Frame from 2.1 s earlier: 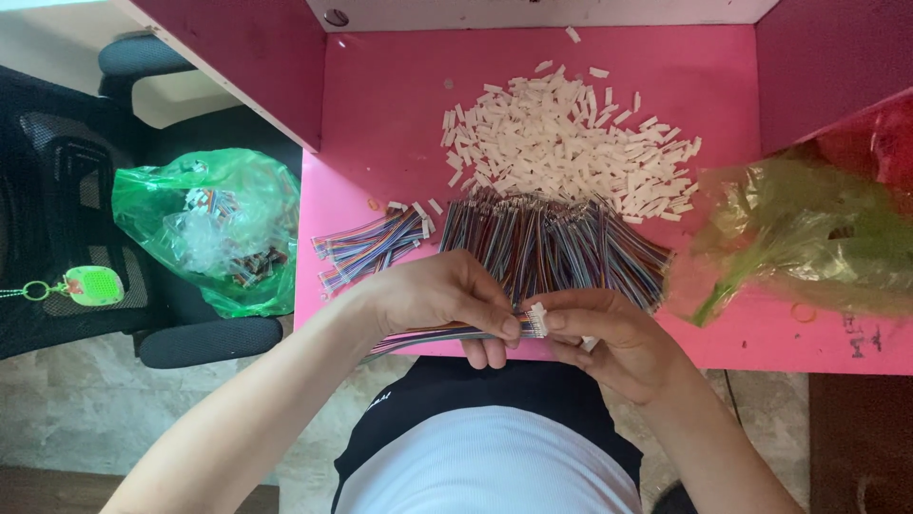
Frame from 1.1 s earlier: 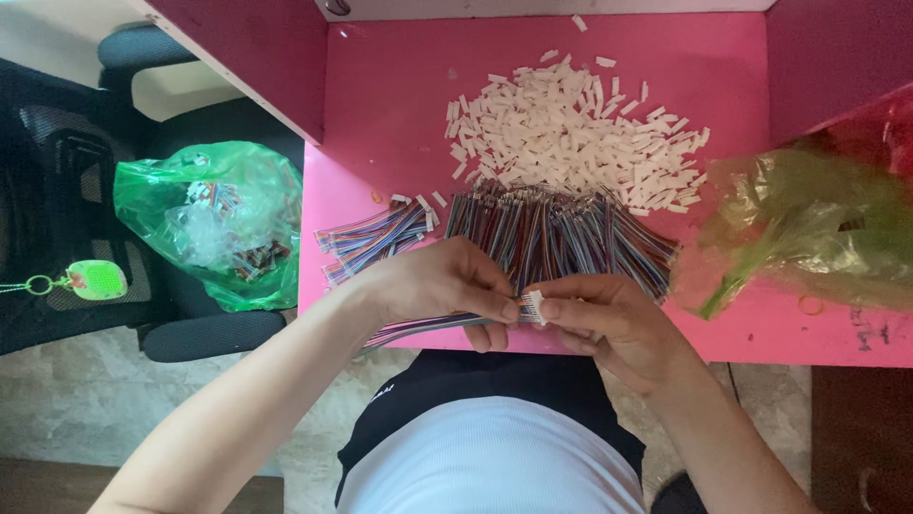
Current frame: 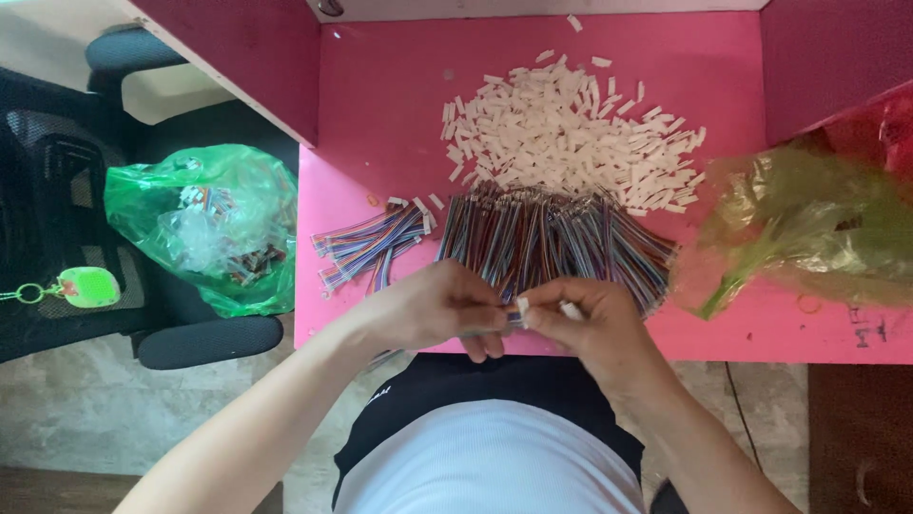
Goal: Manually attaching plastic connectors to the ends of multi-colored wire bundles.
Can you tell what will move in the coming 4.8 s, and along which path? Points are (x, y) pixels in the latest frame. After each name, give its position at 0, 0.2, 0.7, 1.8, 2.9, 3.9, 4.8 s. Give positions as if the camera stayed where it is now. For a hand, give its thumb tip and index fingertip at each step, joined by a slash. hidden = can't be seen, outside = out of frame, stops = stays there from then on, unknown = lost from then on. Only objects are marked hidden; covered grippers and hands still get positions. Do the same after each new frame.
multi-colored ribbon wire bundle: (445, 328) (448, 326) (493, 301) (381, 263) stops
multi-colored ribbon wire bundle: hidden hidden hidden (532, 250) (503, 329) (495, 327) (471, 326)
left hand: (502, 318)/(501, 335) (507, 319)/(499, 333) (495, 305)/(477, 319) (536, 316)/(545, 295) (547, 271)/(553, 280) (543, 279)/(546, 288) (518, 282)/(529, 286)
right hand: (534, 311)/(528, 300) (528, 318)/(521, 308) (534, 299)/(529, 291) (550, 317)/(551, 328) (590, 251)/(553, 265) (568, 258)/(557, 280) (569, 282)/(542, 263)

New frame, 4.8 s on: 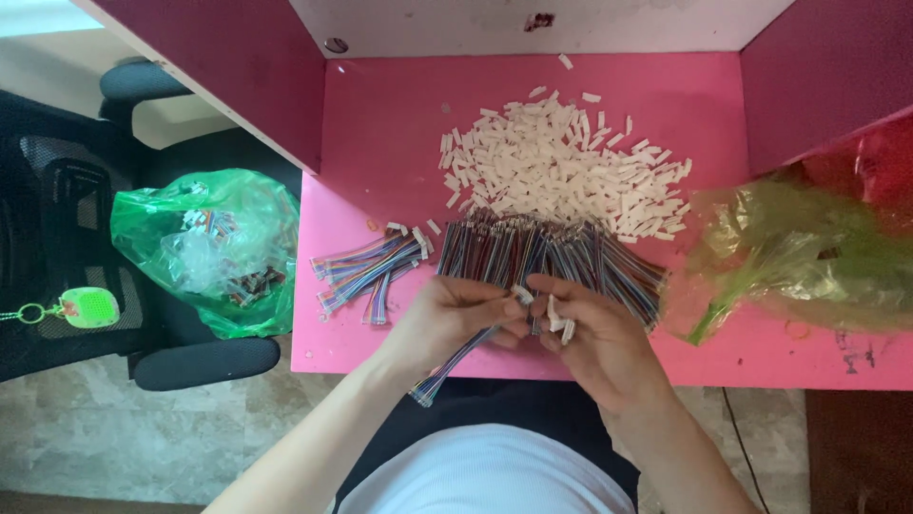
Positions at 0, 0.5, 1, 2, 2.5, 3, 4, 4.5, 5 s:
multi-colored ribbon wire bundle: (468, 347) (467, 367) (453, 360) (447, 348) (448, 349) (445, 345) (448, 344) (449, 344) (500, 311)
white plastic connector: (553, 313) (539, 333) (533, 333) (538, 328) (539, 329) (534, 326) (530, 326) (532, 320) (535, 312)
handful of white plastic connectors: (566, 330) (574, 344) (581, 359) (583, 352) (585, 353) (587, 352) (586, 323) (587, 324) (587, 315)
left hand: (513, 303)/(524, 307) (525, 341)/(532, 352) (521, 343)/(522, 357) (517, 340)/(515, 351) (517, 340)/(515, 349) (517, 335)/(513, 348) (514, 339)/(510, 347) (507, 337)/(509, 350) (521, 320)/(501, 337)
right hand: (562, 304)/(536, 284) (550, 330)/(533, 315) (548, 335)/(531, 326) (558, 324)/(534, 319) (556, 324)/(533, 319) (553, 326)/(533, 316) (542, 330)/(532, 322) (537, 324)/(531, 314) (540, 315)/(535, 303)

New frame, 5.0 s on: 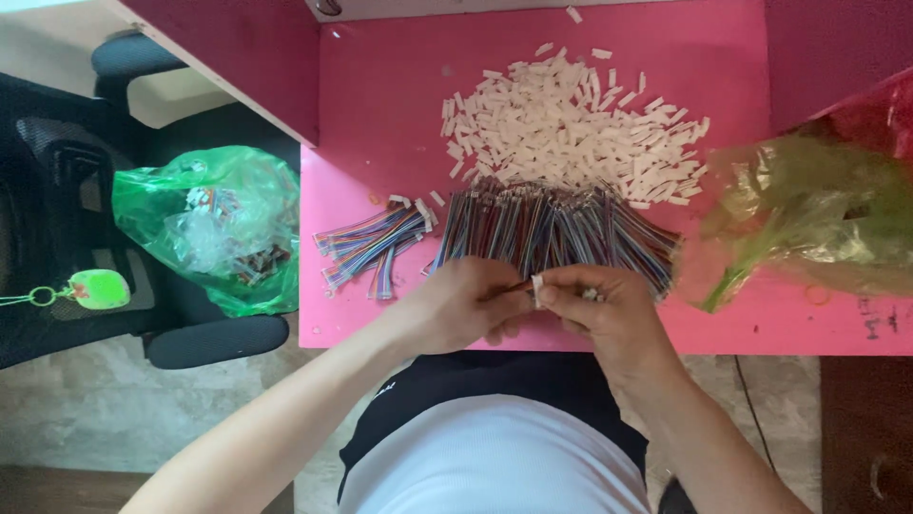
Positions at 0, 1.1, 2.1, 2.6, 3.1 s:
multi-colored ribbon wire bundle: (502, 291) (382, 255) stops
multi-colored ribbon wire bundle: hidden hidden (514, 251) (507, 274) (502, 342)
left hand: (524, 300)/(503, 318) (530, 292)/(531, 283) (510, 229)/(532, 236) (491, 203)/(513, 204) (542, 287)/(551, 294)
right hand: (543, 295)/(539, 282) (628, 311)/(625, 315) (538, 319)/(543, 336) (530, 334)/(531, 348) (567, 247)/(571, 291)

